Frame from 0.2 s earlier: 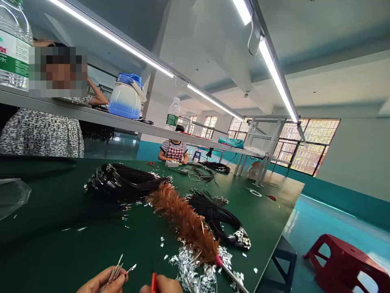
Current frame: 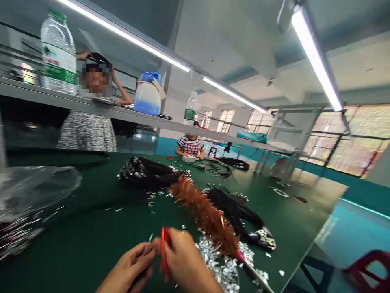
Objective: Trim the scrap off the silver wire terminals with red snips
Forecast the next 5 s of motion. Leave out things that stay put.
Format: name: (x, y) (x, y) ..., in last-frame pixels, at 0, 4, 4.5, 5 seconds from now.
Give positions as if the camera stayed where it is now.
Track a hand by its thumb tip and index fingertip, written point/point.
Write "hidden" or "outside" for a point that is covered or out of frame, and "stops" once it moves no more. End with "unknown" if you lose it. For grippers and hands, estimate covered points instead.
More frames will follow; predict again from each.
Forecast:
red-handled snips: (164, 248) hidden hidden (175, 251)
small bunch of black wires with silver tips: (145, 254) (146, 272) (149, 264) (149, 264)
left hand: (158, 244)/(157, 261) (164, 280)/(156, 292) (166, 262)/(163, 271) (158, 278)/(160, 265)

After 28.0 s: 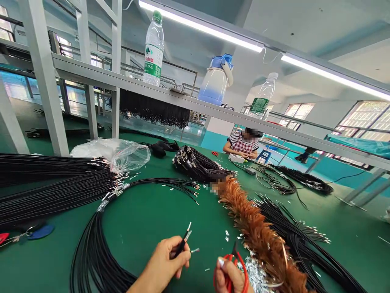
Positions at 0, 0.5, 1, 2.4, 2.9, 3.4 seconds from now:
red-handled snips: (235, 265) (209, 258) hidden (210, 263) hidden hidden
left hand: (196, 251)/(190, 257) (193, 249)/(186, 254) (191, 250)/(190, 246) (191, 245)/(185, 254) (191, 249)/(188, 261) (190, 253)/(189, 266)
right hand: (219, 253)/(218, 278) (192, 250)/(187, 255) unknown

